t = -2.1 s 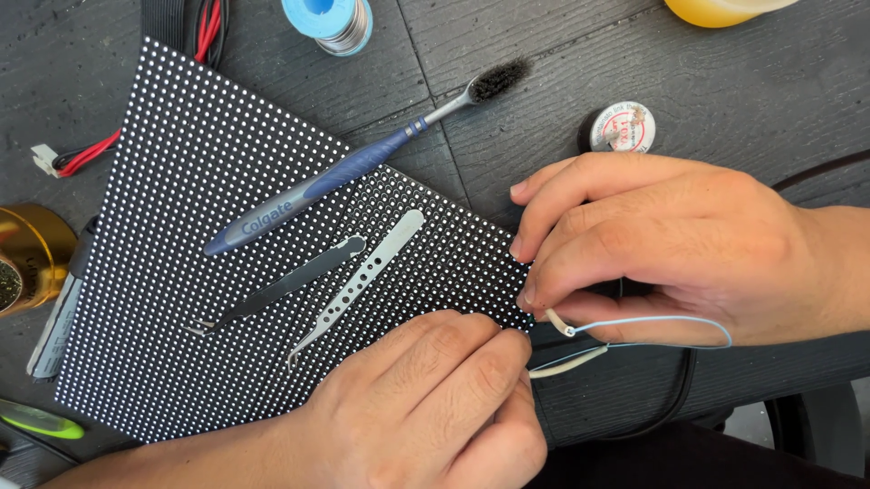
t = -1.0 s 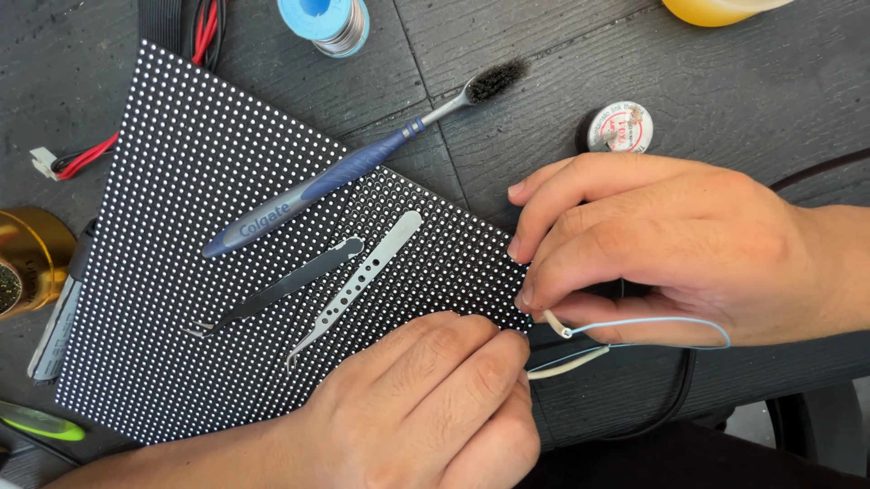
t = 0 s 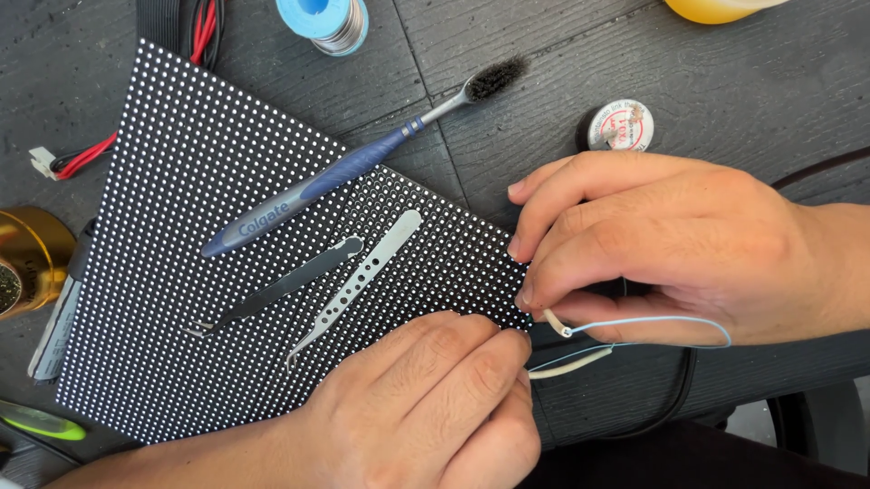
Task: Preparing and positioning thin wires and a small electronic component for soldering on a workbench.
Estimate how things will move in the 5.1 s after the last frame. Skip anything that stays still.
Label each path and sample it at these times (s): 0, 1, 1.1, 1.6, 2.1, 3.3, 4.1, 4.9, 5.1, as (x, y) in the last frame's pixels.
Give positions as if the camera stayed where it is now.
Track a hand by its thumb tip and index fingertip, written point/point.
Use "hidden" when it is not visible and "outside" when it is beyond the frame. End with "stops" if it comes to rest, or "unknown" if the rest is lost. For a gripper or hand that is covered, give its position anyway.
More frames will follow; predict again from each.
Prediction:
thin light-blue wire with cream-sleeved probes: (604, 323) (604, 322) (605, 322) (604, 323) (604, 324) (607, 323) (623, 358) (553, 361) (553, 361)
left hand: (520, 361)/(505, 397) (518, 364)/(509, 397) (518, 363)/(510, 398) (516, 363)/(505, 401) (518, 363)/(509, 397) (515, 360)/(504, 392) (550, 458)/(527, 435) (475, 452)/(504, 426) (474, 453)/(499, 425)
right hand: (556, 313)/(537, 304) (558, 313)/(539, 303) (558, 311)/(541, 303) (556, 313)/(537, 304) (555, 312)/(538, 305) (558, 312)/(540, 303) (570, 330)/(551, 319) (527, 293)/(559, 294) (516, 300)/(551, 298)

